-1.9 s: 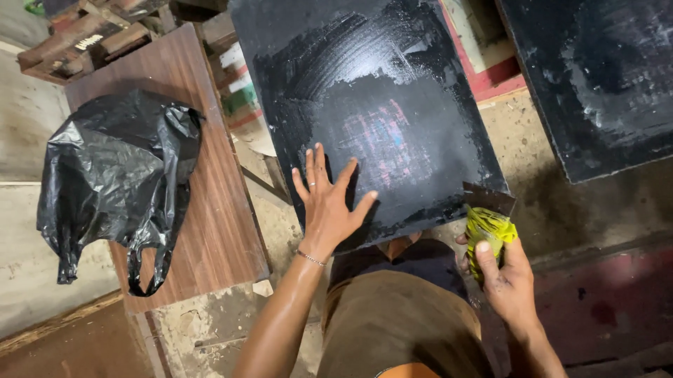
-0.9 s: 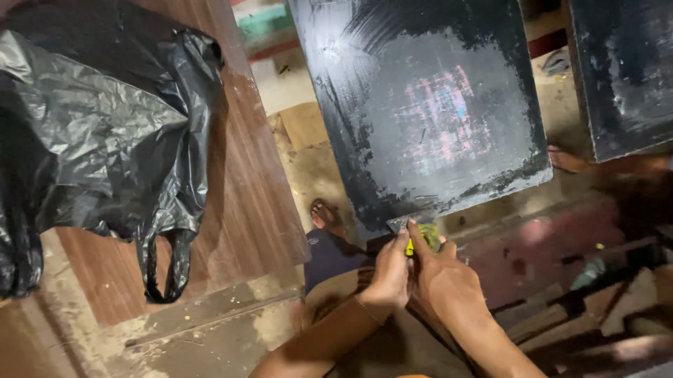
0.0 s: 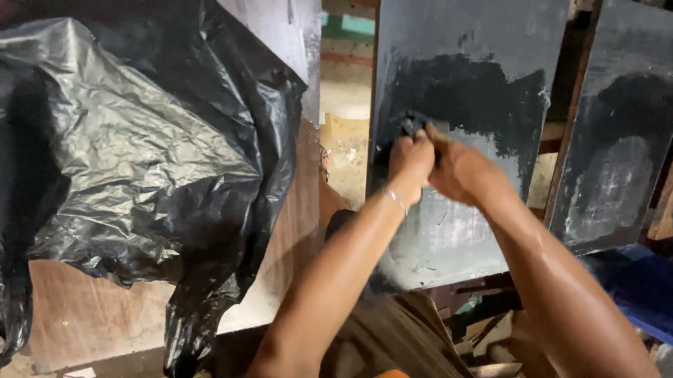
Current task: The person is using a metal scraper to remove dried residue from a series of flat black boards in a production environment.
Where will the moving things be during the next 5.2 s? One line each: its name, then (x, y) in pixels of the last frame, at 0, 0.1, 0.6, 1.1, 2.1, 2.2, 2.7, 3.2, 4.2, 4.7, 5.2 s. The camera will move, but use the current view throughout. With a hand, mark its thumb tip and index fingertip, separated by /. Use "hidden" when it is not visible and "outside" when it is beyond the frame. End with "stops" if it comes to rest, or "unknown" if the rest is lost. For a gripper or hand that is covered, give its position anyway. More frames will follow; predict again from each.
metal scraper with yellow wrapped handle: (425, 130) (437, 121) (434, 294) (441, 271) (453, 139) (471, 182) (471, 288) (446, 296) (471, 166) (483, 217) (505, 294)
left hand: (420, 133)/(432, 152) (428, 119)/(435, 138) (423, 289)/(431, 301) (428, 263)/(432, 280) (443, 123)/(428, 130) (449, 129)/(452, 133) (458, 263)/(423, 289) (432, 294)/(434, 310) (463, 160)/(474, 183) (451, 168)/(453, 171) (469, 239)/(448, 241)
right hand: (419, 193)/(418, 153) (426, 180)/(426, 137) (429, 327)/(435, 286) (446, 311)/(435, 262) (455, 170)/(467, 129) (459, 216)/(485, 161) (478, 307)/(478, 273) (436, 326)/(446, 293) (464, 190)/(455, 178) (467, 250)/(477, 209) (492, 316)/(503, 284)

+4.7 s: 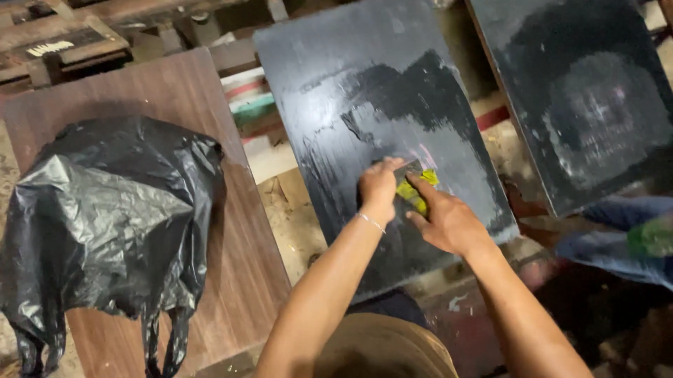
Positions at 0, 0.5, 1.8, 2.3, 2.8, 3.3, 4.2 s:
metal scraper with yellow wrapped handle: (414, 184) (497, 257) (449, 97) (463, 149) (504, 268) (429, 285) (437, 235)
left hand: (395, 157)/(401, 159) (418, 210)/(409, 220) (434, 110)/(450, 121) (409, 100)/(419, 104) (451, 211)/(446, 216) (420, 291)/(427, 290) (424, 236)/(435, 250)
right hand: (409, 218)/(409, 179) (491, 285)/(493, 247) (450, 120)/(445, 111) (463, 171)/(457, 142) (495, 297)/(497, 258) (437, 320)/(423, 285) (427, 261)/(426, 231)

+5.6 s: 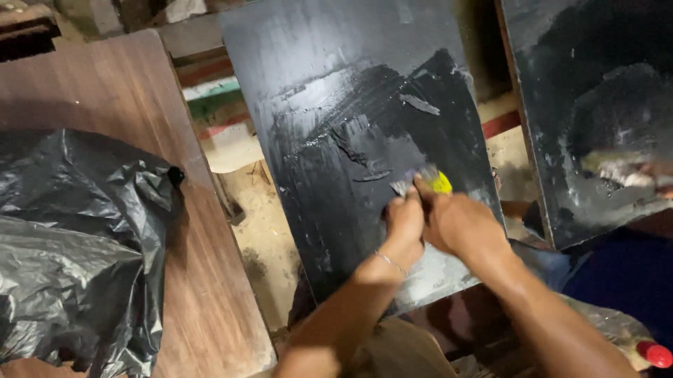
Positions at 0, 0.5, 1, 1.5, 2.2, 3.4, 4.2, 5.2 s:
metal scraper with yellow wrapped handle: (426, 184) (464, 240) (489, 309) (485, 272) (426, 147) (487, 260) (448, 151) (437, 205)
left hand: (415, 190)/(427, 208) (416, 154)/(426, 152) (425, 194)/(409, 191) (467, 278)/(479, 295) (422, 157)/(439, 174) (466, 256)/(475, 273) (435, 137)/(443, 159) (402, 164)/(403, 163)
right hand: (422, 221)/(432, 211) (460, 264)/(460, 227) (480, 338)/(486, 296) (489, 305)/(479, 271) (423, 189)/(445, 177) (490, 295)/(485, 267) (444, 176)/(445, 135) (426, 238)/(447, 182)

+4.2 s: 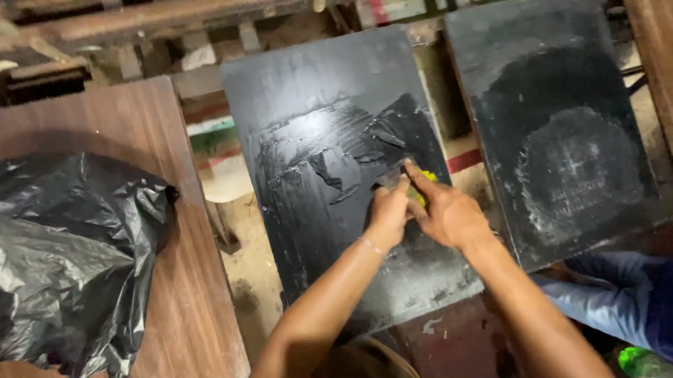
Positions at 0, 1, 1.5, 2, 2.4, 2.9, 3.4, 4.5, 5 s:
metal scraper with yellow wrapped handle: (412, 183) (393, 226) (481, 195) (476, 294) (463, 240) (469, 212) (443, 193) (441, 147) (364, 146)
left hand: (404, 171)/(411, 191) (366, 192)/(369, 192) (344, 157)/(361, 138) (366, 156)/(371, 147) (352, 153)/(352, 137) (346, 173)/(345, 156) (340, 208)/(338, 191) (312, 180)/(293, 152) (330, 176)/(330, 161)
right hand: (404, 203)/(407, 169) (383, 255)/(401, 206) (475, 208)/(492, 181) (468, 313)/(471, 286) (458, 258)/(458, 242) (454, 227)/(448, 203) (447, 228)/(435, 203) (459, 168)/(442, 133) (383, 148)/(349, 141)

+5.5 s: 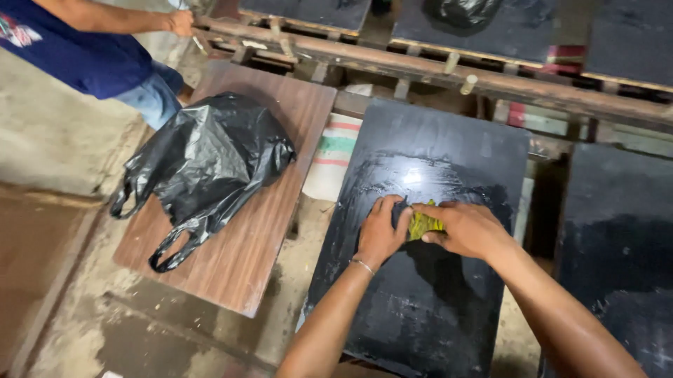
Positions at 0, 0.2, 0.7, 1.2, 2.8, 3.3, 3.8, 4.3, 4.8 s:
metal scraper with yellow wrapped handle: (423, 220) (420, 231) (312, 210) (175, 236) hidden hidden (196, 186) (205, 203) (237, 265)
black plastic bag: (210, 163) (210, 163) (210, 163) (210, 163) hidden hidden hidden (197, 215) (203, 222)
clump of dark scraped residue: (399, 213) (393, 217) (274, 268) (80, 260) hidden hidden hidden hidden hidden
left hand: (409, 212)/(402, 200) (396, 213)/(399, 207) (275, 246)/(278, 245) (74, 243)/(85, 236) unknown
right hand: (425, 241)/(415, 211) (424, 251)/(423, 220) (298, 224)/(303, 216) (161, 249)/(165, 236) unknown

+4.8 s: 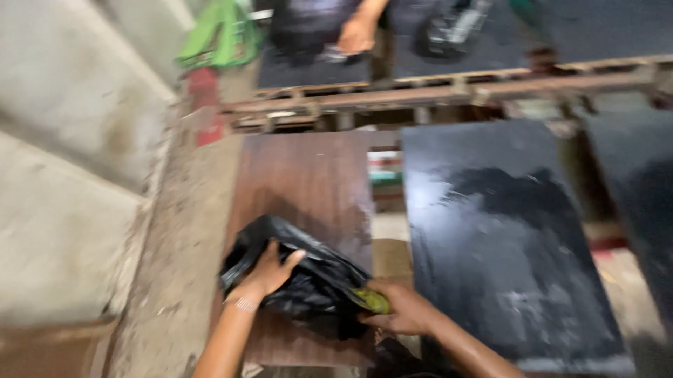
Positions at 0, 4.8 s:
black plastic bag: (300, 278) (375, 302)
left hand: (302, 250)/(275, 237) (516, 288)/(513, 264)

